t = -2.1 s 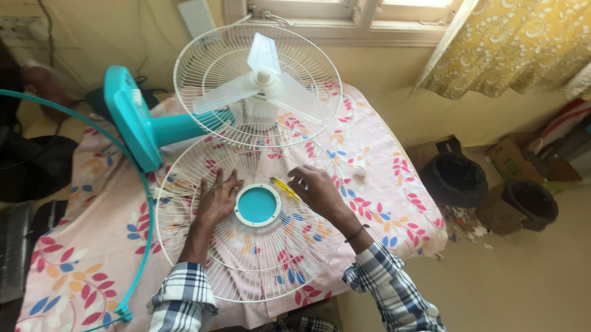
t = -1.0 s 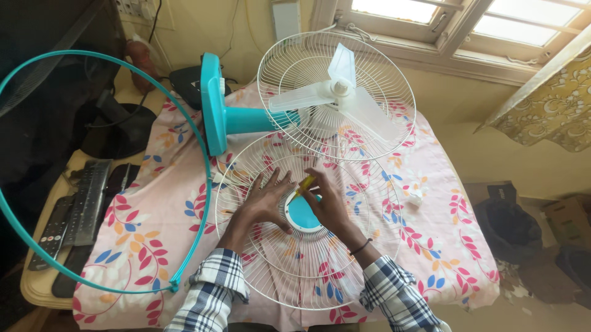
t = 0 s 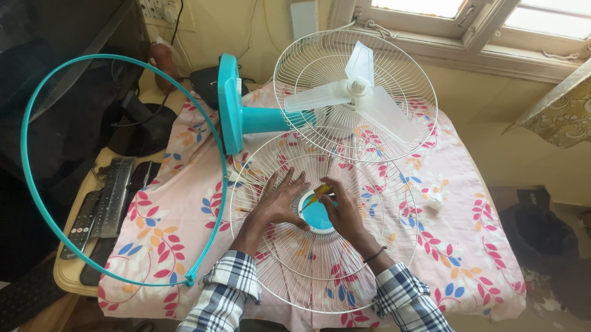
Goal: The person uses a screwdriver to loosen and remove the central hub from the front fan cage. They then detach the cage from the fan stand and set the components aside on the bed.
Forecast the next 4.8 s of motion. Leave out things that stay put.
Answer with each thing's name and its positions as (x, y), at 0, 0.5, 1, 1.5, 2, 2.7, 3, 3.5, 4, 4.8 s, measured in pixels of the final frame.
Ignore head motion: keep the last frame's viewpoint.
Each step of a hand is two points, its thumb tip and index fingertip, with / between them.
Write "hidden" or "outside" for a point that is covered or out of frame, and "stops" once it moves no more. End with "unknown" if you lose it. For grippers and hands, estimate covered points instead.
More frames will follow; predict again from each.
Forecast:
right hand: (320, 195)/(322, 179) (320, 194)/(316, 180) (309, 201)/(304, 188) (303, 208)/(301, 197) (306, 201)/(315, 176) (305, 200)/(304, 186) (305, 199)/(309, 187) (309, 193)/(312, 187) (321, 195)/(326, 185) (318, 198)/(318, 192)

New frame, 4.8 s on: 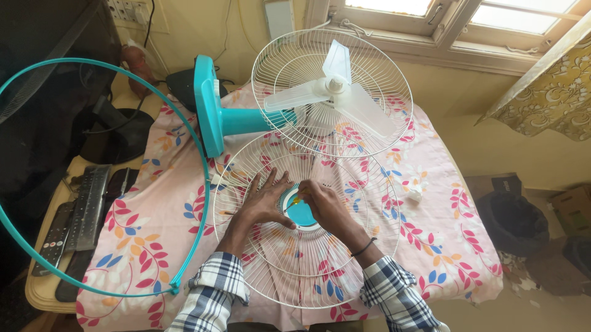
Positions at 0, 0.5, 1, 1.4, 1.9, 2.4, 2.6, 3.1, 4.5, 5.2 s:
left hand: (291, 235)/(294, 183) (290, 234)/(292, 182) (292, 233)/(288, 175) (292, 232)/(293, 182) (292, 234)/(292, 180) (292, 233)/(295, 183) (292, 234)/(294, 182) (291, 233)/(295, 183) (264, 196)/(283, 180) (274, 194)/(283, 186)
right hand: (300, 195)/(300, 189) (294, 198)/(300, 191) (297, 204)/(296, 196) (290, 194)/(296, 189) (294, 206)/(293, 199) (295, 190)/(305, 189) (295, 193)/(303, 188) (300, 194)/(304, 180) (296, 194)/(291, 185) (301, 191)/(305, 181)

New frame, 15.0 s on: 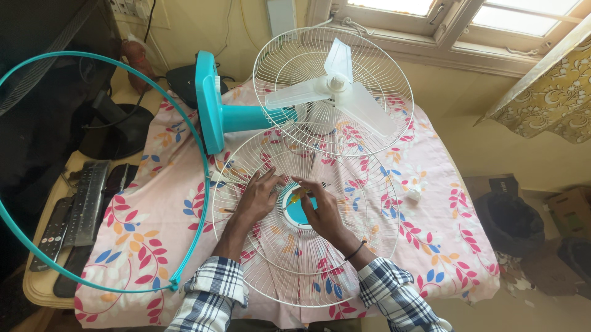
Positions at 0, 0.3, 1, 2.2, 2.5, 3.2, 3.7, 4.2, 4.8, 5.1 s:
yellow-handled screwdriver: (295, 196) (294, 195) (296, 195) (297, 197) (301, 196) (299, 196) (302, 194) (299, 191) (298, 193) (334, 184)
right hand: (303, 194)/(300, 183) (302, 194)/(295, 182) (303, 193)/(302, 183) (297, 195)/(301, 187) (307, 193)/(307, 182) (297, 193)/(300, 179) (302, 188)/(314, 179) (305, 189)/(306, 176) (306, 194)/(301, 178) (341, 187)/(343, 170)

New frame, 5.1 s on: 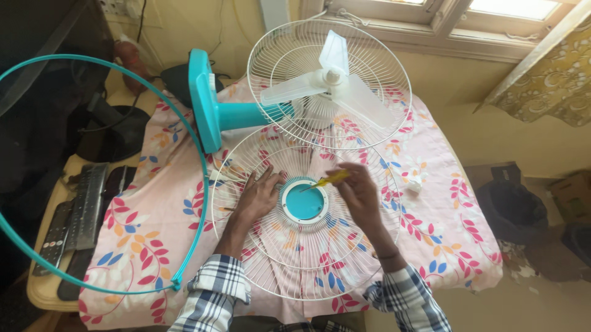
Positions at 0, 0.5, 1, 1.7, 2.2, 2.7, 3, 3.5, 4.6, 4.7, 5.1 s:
yellow-handled screwdriver: (331, 179) (433, 200) (391, 203) (382, 203) stops
left hand: (276, 188)/(282, 181) (274, 190)/(277, 180) (275, 192)/(279, 183) (269, 190)/(278, 179) (272, 189)/(279, 182) (267, 193)/(280, 183) (277, 194)/(280, 182) (286, 207)/(280, 175) stops
right hand: (339, 182)/(339, 165) (445, 208)/(451, 209) (390, 206)/(398, 207) (372, 186)/(375, 182) (283, 208)/(279, 197) (284, 205)/(284, 201) (298, 187)/(299, 184) (366, 189)/(368, 186) (396, 202)/(395, 199) stops

